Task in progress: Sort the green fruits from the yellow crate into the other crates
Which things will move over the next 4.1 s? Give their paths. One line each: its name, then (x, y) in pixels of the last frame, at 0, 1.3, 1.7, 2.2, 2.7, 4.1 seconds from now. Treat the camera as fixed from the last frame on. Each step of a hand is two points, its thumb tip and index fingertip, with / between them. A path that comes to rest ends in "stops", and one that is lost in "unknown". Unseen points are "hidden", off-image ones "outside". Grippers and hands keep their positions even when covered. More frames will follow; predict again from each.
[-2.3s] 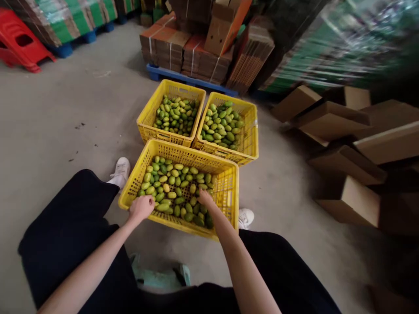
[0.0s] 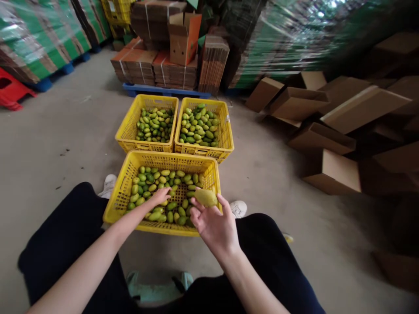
yellowish mango: (206, 197) (178, 181) (177, 185) (176, 186) (175, 187) (180, 189)
small green mango: hidden (157, 178) (163, 183) (163, 186) (163, 183) (150, 185)
left hand: (173, 195)/(174, 190) (160, 185)/(159, 172) (166, 192)/(165, 177) (166, 196)/(165, 181) (165, 194)/(165, 177) (153, 175)/(156, 178)
right hand: (216, 193)/(200, 191) (176, 181)/(183, 177) (172, 192)/(185, 184) (172, 193)/(177, 180) (171, 194)/(175, 181) (175, 179)/(179, 182)

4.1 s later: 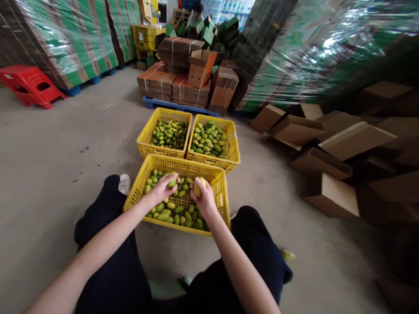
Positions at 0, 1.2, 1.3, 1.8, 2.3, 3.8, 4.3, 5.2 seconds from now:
yellowish mango: (199, 187) (197, 191) (197, 191) (192, 191) (193, 191) (196, 181) (198, 176) (198, 183)
small green mango: (172, 181) (168, 186) (169, 186) (170, 186) (166, 188) (171, 174) (177, 172) (189, 171)
left hand: (177, 173)/(177, 177) (174, 175)/(172, 183) (173, 173)/(173, 182) (170, 176)/(172, 179) (171, 178)/(171, 180) (159, 159)/(179, 178) (167, 158)/(184, 174) (190, 181)/(187, 166)
right hand: (197, 178)/(197, 182) (196, 176)/(194, 185) (196, 176)/(193, 185) (193, 177)/(189, 184) (191, 175)/(189, 181) (208, 175)/(184, 180) (206, 170)/(190, 176) (200, 175)/(199, 171)

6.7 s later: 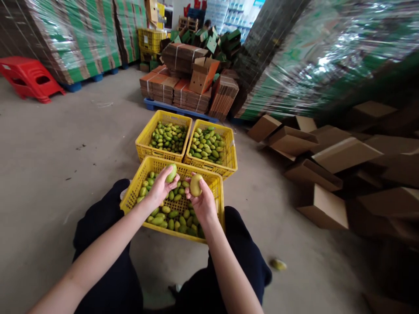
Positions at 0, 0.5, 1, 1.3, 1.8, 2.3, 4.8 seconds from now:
yellowish mango: (196, 185) (200, 192) (201, 197) (196, 188) (193, 187) (191, 191) (210, 134)
small green mango: (171, 173) (173, 178) (169, 185) (176, 182) (171, 184) (174, 189) hidden
left hand: (173, 166)/(176, 174) (173, 167)/(179, 172) (174, 172)/(175, 182) (175, 173)/(182, 175) (173, 173)/(174, 169) (172, 177)/(178, 170) (163, 201)/(162, 187)
right hand: (200, 179)/(192, 175) (205, 179)/(196, 184) (205, 179)/(198, 191) (203, 179)/(195, 178) (197, 181)/(195, 177) (199, 181)/(193, 180) (224, 160)/(224, 157)

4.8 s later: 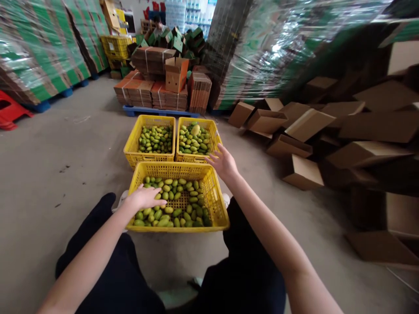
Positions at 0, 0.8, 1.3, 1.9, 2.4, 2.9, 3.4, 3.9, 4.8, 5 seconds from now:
light green mango: hidden hidden hidden hidden (154, 216) (171, 188) (178, 176) (179, 172) (178, 175) (180, 170)
darker green mango: hidden hidden hidden hidden (195, 205) (197, 182) (193, 176) (197, 169) (190, 177) (195, 169)
right hand: (212, 150)/(212, 148) (202, 215)/(201, 208) (203, 205)/(199, 194) (198, 200)/(195, 198) (202, 206)/(196, 201) (194, 187)/(194, 182) (194, 184)/(191, 170) (196, 176)/(200, 167) (193, 171)/(190, 171) (193, 174)/(195, 163)

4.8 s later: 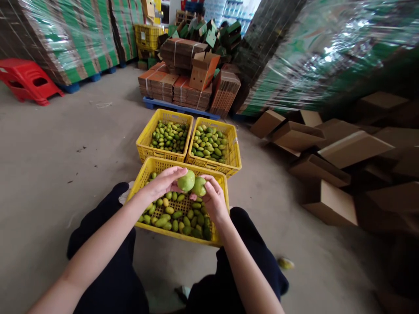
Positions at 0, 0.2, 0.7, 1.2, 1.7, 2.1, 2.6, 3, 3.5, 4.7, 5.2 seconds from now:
light green mango: (187, 181) (189, 176) (194, 177) (195, 184) (193, 182) (186, 173) (191, 179) (189, 183) (184, 174) (173, 181) (174, 180)
darker green mango: (199, 186) (206, 178) (197, 187) (200, 194) (204, 193) (206, 182) (202, 184) (203, 190) (205, 184) (198, 193) (198, 194)
left hand: (188, 169)/(188, 174) (192, 181)/(186, 168) (196, 180)/(195, 172) (193, 185)/(199, 183) (193, 190)/(192, 177) (191, 180)/(184, 168) (193, 186)/(190, 173) (190, 173)/(191, 181) (182, 166)/(192, 164) (178, 167)/(178, 173) (175, 168)/(177, 173)
right hand: (204, 181)/(200, 178) (203, 183)/(207, 171) (200, 182)/(198, 175) (200, 189)/(195, 182) (202, 193)/(199, 172) (203, 186)/(205, 176) (197, 186)/(200, 177) (203, 175)/(195, 180) (211, 179)/(205, 173) (198, 177)/(193, 184) (200, 176)/(194, 185)

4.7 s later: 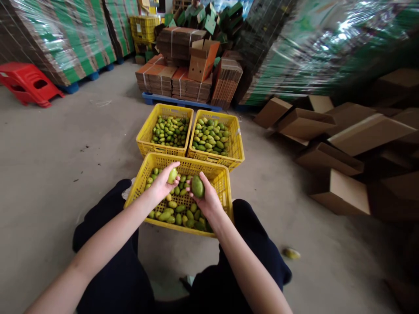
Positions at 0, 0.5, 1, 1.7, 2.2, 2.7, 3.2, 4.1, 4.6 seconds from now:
light green mango: (172, 175) (174, 175) (174, 173) (176, 172) (180, 173) (183, 164) (186, 166) (172, 172) (179, 174)
darker green mango: (197, 187) (198, 187) (193, 184) (198, 189) (195, 179) (200, 172) (199, 170) (204, 179) (204, 178)
left hand: (176, 161)/(176, 168) (174, 163)/(176, 168) (173, 161)/(180, 166) (174, 162)/(186, 165) (179, 166)/(184, 169) (191, 174)/(182, 160) (187, 172)/(184, 157) (174, 163)/(179, 161) (174, 162)/(181, 157)
right hand: (197, 171)/(192, 178) (199, 169)/(193, 179) (199, 170)/(195, 176) (197, 178)/(194, 176) (199, 171)/(194, 176) (195, 177)/(202, 162) (192, 182)/(203, 164) (208, 169)/(201, 164) (215, 166)/(207, 162)

